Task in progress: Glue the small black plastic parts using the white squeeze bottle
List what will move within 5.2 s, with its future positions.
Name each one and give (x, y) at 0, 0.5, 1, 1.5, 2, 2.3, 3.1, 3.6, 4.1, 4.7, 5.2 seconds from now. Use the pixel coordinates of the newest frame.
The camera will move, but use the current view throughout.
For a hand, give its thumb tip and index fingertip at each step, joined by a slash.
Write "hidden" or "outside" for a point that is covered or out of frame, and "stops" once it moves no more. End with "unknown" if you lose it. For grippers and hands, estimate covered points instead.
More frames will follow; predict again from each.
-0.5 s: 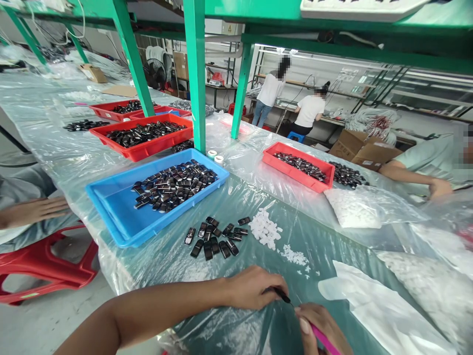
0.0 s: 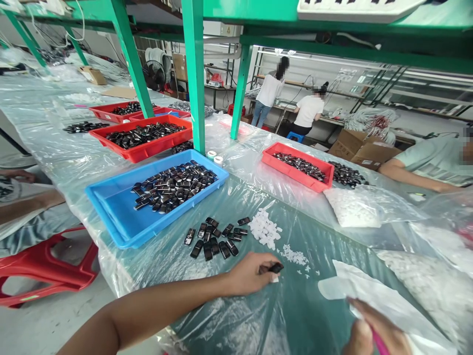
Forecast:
small black plastic part: (275, 268) (269, 253) (270, 256) (270, 257) (275, 269) (279, 281) (277, 280) (281, 282) (278, 275) stops
small white plastic insert: (275, 279) (275, 279) (275, 279) (273, 282) (297, 281) (292, 281) hidden hidden (286, 275) stops
white squeeze bottle: (337, 288) (337, 288) (337, 288) (337, 288) (337, 288) (337, 288) (337, 288) (337, 288) (337, 288) (334, 289) (323, 293)
left hand: (283, 277)/(285, 272) (272, 246)/(277, 257) (270, 244)/(279, 259) (271, 246)/(280, 261) (283, 277)/(286, 277) (281, 288)/(289, 285) (282, 287)/(289, 288) (285, 289)/(290, 287) (285, 286)/(284, 276) (283, 282)/(285, 271) (284, 284)/(286, 273)

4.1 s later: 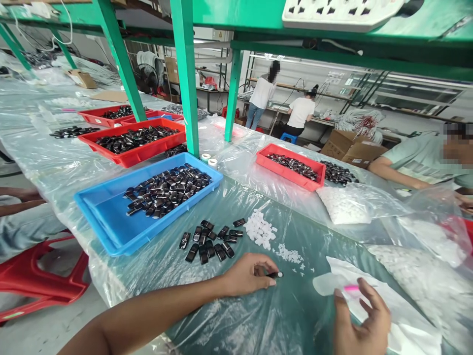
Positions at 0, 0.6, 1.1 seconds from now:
white squeeze bottle: (330, 283) (328, 286) (317, 291)
right hand: (338, 291)/(360, 280) (319, 285)/(321, 275) (326, 289)/(311, 281)

